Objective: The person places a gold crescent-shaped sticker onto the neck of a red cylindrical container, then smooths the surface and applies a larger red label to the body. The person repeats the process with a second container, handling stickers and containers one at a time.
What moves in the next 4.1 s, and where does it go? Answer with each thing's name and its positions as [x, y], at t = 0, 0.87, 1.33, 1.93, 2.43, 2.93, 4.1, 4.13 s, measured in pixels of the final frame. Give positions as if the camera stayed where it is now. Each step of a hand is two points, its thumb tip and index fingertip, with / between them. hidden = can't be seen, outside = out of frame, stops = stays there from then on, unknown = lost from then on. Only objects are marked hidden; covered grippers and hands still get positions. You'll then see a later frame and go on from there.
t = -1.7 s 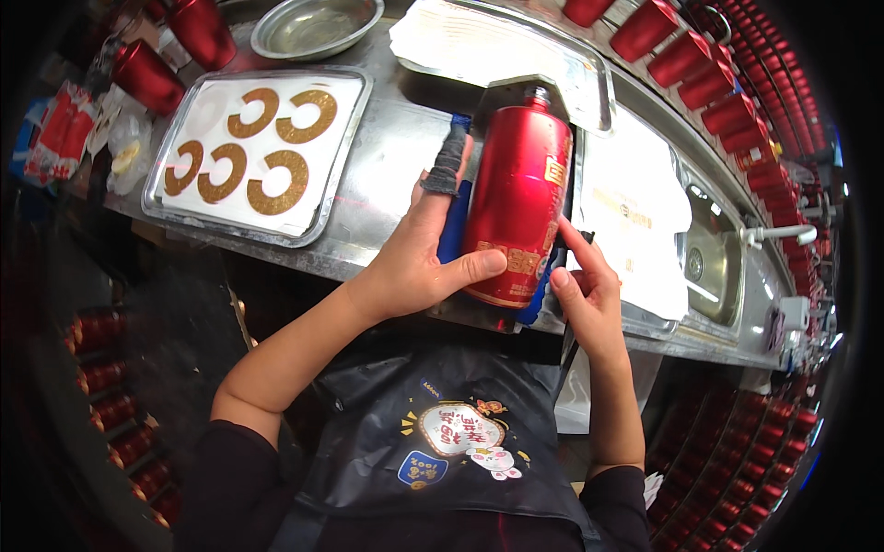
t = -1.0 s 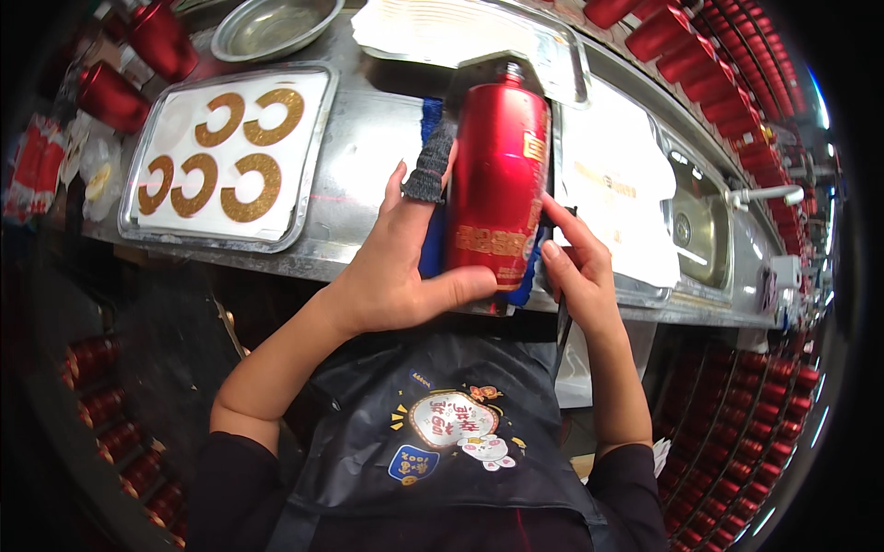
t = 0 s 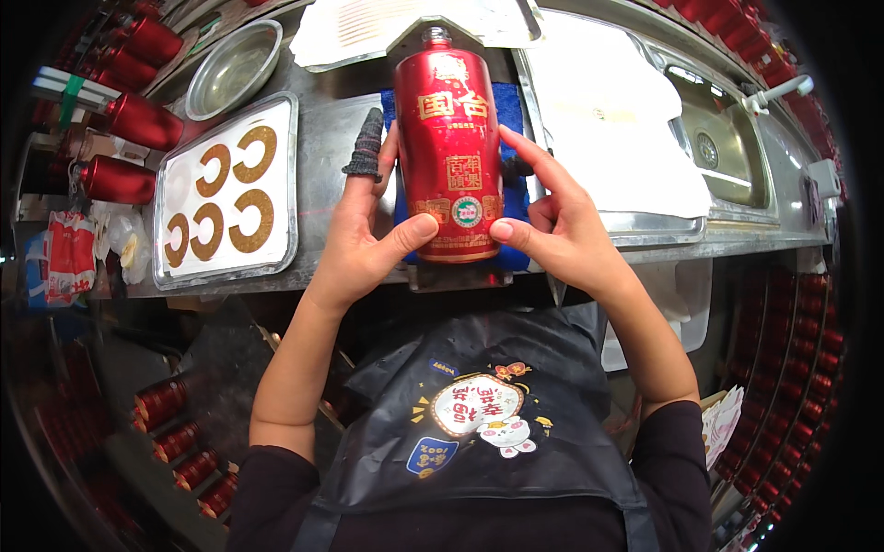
dark blue scraper: [555, 283] [564, 269] [567, 255] [569, 254] [569, 254] [565, 242] [571, 250] [572, 251]
left hand: [432, 217]/[393, 126] [447, 223]/[418, 110] [451, 220]/[423, 111] [456, 226]/[435, 121] unknown
right hand: [494, 225]/[505, 136] [485, 210]/[478, 111] [476, 198]/[466, 95] [475, 197]/[461, 97] [472, 197]/[458, 96] [477, 181]/[459, 85] [485, 174]/[480, 80] [487, 168]/[485, 75]

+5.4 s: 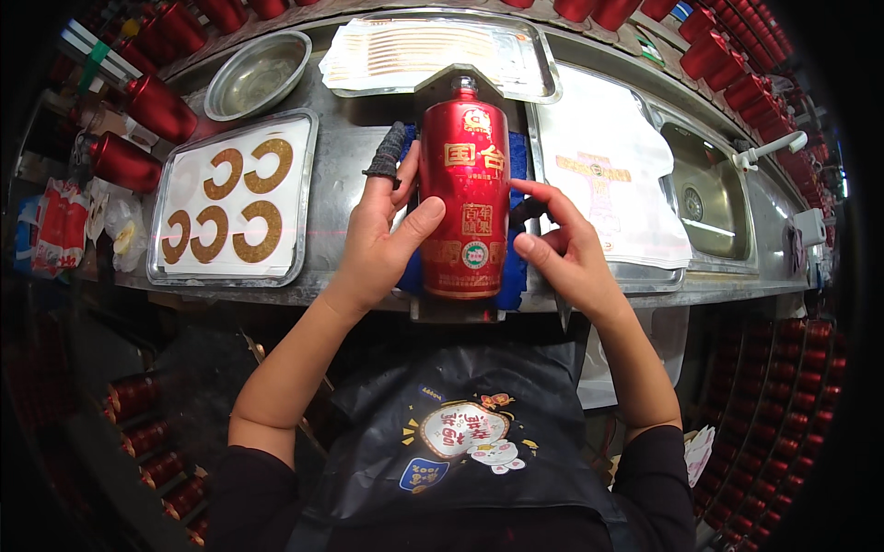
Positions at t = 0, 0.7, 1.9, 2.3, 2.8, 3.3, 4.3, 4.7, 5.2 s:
dark blue scraper: [564, 306] [554, 316] [587, 229] [519, 269] [457, 95] [540, 114] [501, 251] [493, 174] [552, 263]
left hand: [438, 201]/[404, 140] [440, 256]/[411, 164] [468, 274]/[443, 177] [472, 290]/[425, 179] [475, 293]/[421, 181] [473, 283]/[421, 180] [465, 298]/[455, 193] [480, 301]/[453, 194] [464, 307]/[433, 198]
right hand: [517, 240]/[518, 189] [497, 262]/[512, 184] [577, 151]/[560, 136] [518, 279]/[520, 243] [465, 109]/[447, 81] [538, 114]/[551, 97] [517, 265]/[502, 265] [504, 182]/[501, 172] [533, 243]/[545, 240]

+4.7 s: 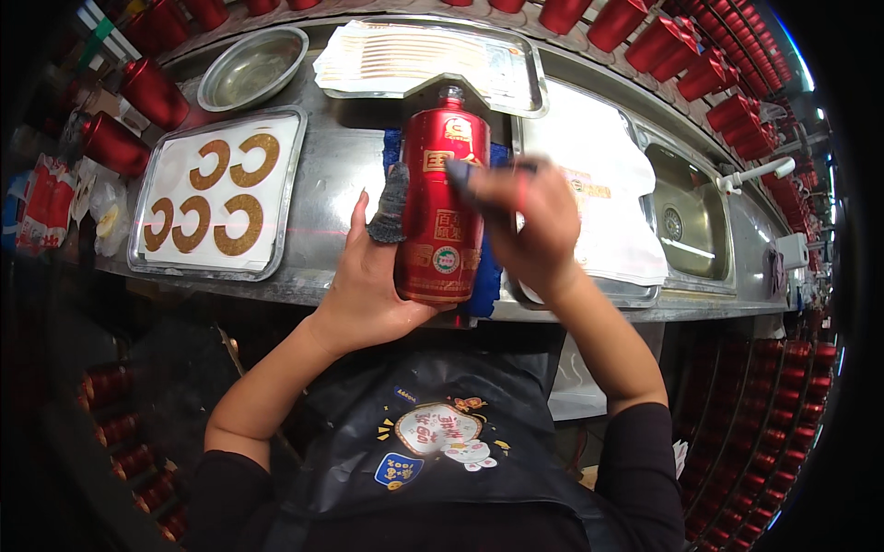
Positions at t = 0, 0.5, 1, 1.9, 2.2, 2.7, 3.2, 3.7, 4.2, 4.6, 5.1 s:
red bottle with gold labels: [443, 201] [438, 201] [438, 201] [445, 201] [450, 199] [449, 197] [449, 201] [444, 200] [446, 205] [445, 200] [464, 200]
dark blue scraper: [472, 182] [525, 273] [522, 255] [529, 258] [527, 274] [473, 294] [463, 236] [490, 168] [439, 331] [524, 255] [559, 246]
left hand: [453, 306]/[432, 200] [437, 311]/[413, 203] [444, 305]/[430, 217] [452, 291]/[410, 180] [451, 286]/[455, 214] [455, 289]/[438, 185] [435, 303]/[402, 192] [450, 315]/[409, 192] [436, 305]/[429, 202] [417, 279]/[420, 200] [452, 68]/[438, 93]
right hand: [483, 192]/[480, 181] [508, 252]/[520, 250] [510, 245]/[525, 248] [508, 269]/[524, 237] [504, 281]/[524, 257] [482, 318]/[467, 296] [468, 241]/[468, 225] [485, 187]/[494, 168] [448, 323]/[442, 321] [514, 254]/[524, 260] [579, 232]/[566, 203]

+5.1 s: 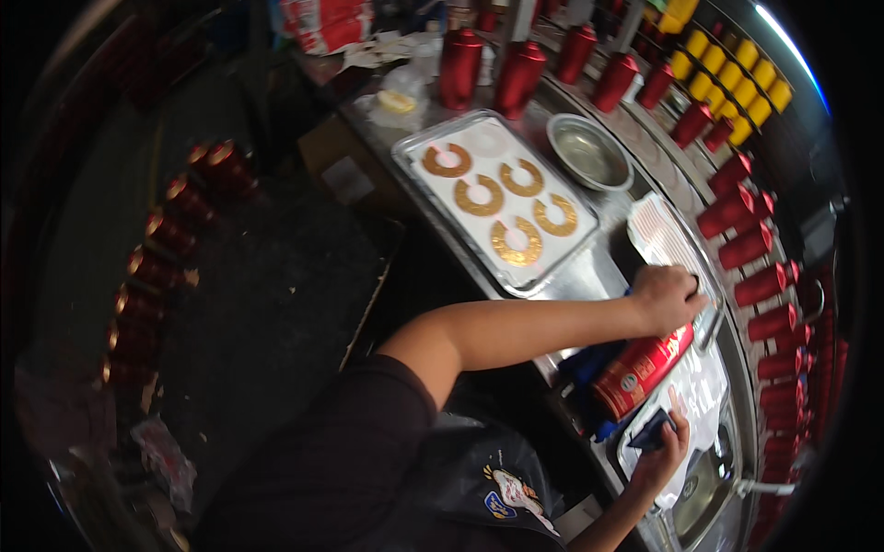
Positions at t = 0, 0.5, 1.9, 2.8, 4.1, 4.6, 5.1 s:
red bottle with gold labels: [645, 364] [654, 375] [246, 166] hidden hidden hidden hidden
dark blue scraper: [652, 431] hidden [623, 400] [637, 447] [632, 436] [641, 433] [643, 442]
plain red bottle: hidden hidden hidden [645, 83] [665, 209] [752, 201] [769, 218]
left hand: [703, 296]/[683, 299] [713, 307]/[696, 296] [229, 135]/[224, 145] [641, 85]/[622, 52] [644, 117]/[635, 127] [761, 200]/[751, 158] [758, 187]/[749, 151]
right hand: [670, 430]/[674, 409] [608, 418]/[675, 380] [636, 382]/[623, 370] [664, 441]/[655, 432] [654, 411]/[643, 406] [655, 412]/[646, 409] [659, 421]/[652, 415]

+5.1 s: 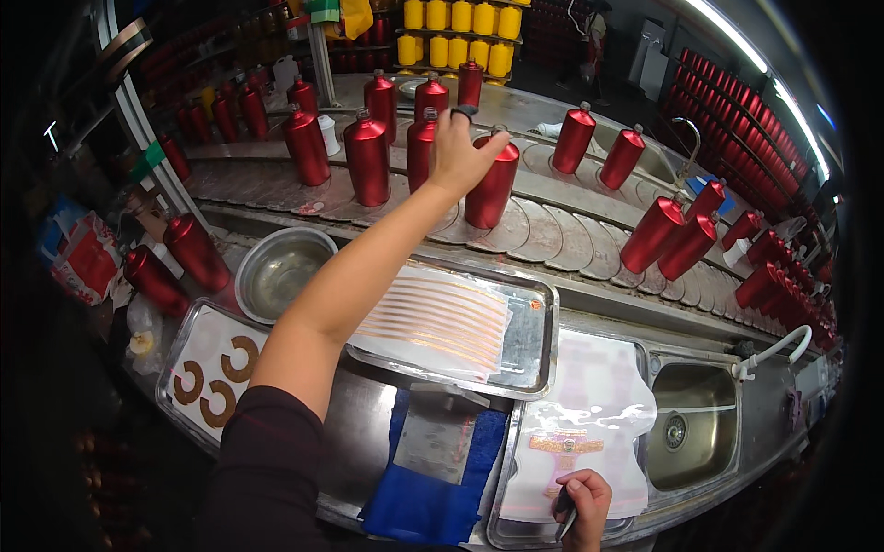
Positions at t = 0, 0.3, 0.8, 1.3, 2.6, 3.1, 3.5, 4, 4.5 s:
dark blue scraper: [565, 511] [560, 508] [559, 510] [554, 515] [537, 517] [566, 505] [562, 509] [555, 512] [549, 518]
plain red bottle: [307, 146] [307, 146] [307, 146] [392, 160] [366, 184] [373, 185] stops
plain red bottle: hidden hidden hidden hidden [257, 167] [257, 167] [284, 173] [409, 269] [409, 269]
plain red bottle: hidden hidden hidden hidden [177, 175] [177, 175] [177, 175] [177, 175] [277, 172]
left hand: [505, 141]/[470, 114] [412, 118]/[391, 124] [434, 106]/[400, 101] [373, 116]/[369, 122] [409, 140]/[392, 143] [295, 123]/[268, 132] [327, 124]/[317, 131] [305, 118]/[274, 120] [332, 123]/[317, 129]
right hand: [569, 479]/[556, 478] [565, 480]/[554, 479] [564, 482]/[554, 480] [559, 484]/[549, 483] [539, 485]/[530, 485] [575, 479]/[567, 481] [569, 480]/[562, 478] [564, 484]/[555, 482] [558, 488]/[549, 485]

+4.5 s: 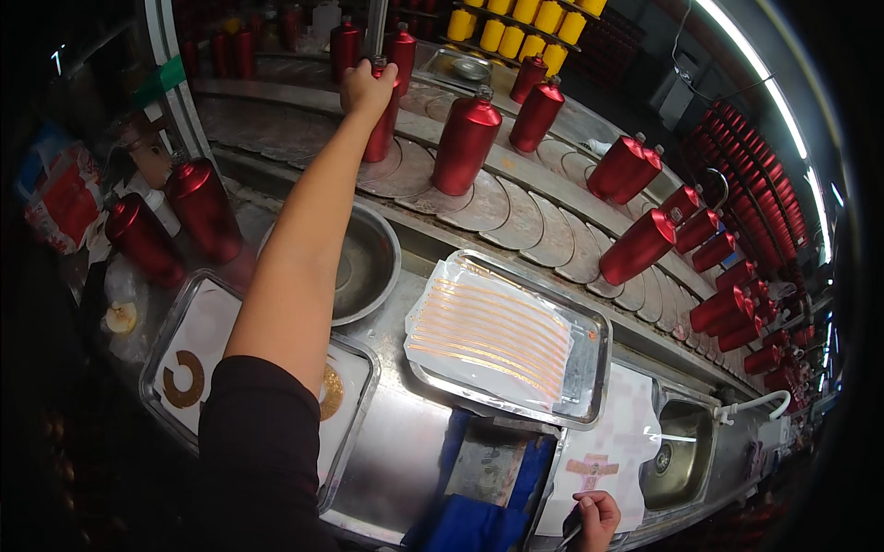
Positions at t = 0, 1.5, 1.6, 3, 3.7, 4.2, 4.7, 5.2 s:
dark blue scraper: [572, 524] hidden hidden [561, 544] [553, 517] stops
plain red bottle: [380, 117] [455, 531] [449, 530] [453, 501] stops
pale yellow piece of fruit: [122, 316] [122, 316] [122, 316] [122, 316] [118, 307] [96, 301] [84, 298] [41, 352]
left hand: [395, 66]/[371, 69] [494, 529]/[511, 477] [497, 525]/[502, 465] [105, 322]/[83, 326] [133, 324]/[98, 306] [105, 309]/[81, 302] [92, 309]/[72, 296] [40, 402]/[30, 340]
right hand: [583, 497]/[574, 494] [441, 540]/[444, 455] [439, 536]/[446, 456] [562, 516]/[573, 474] [540, 518]/[546, 481] [543, 520]/[547, 485] [543, 527]/[553, 483] [539, 520]/[545, 482]

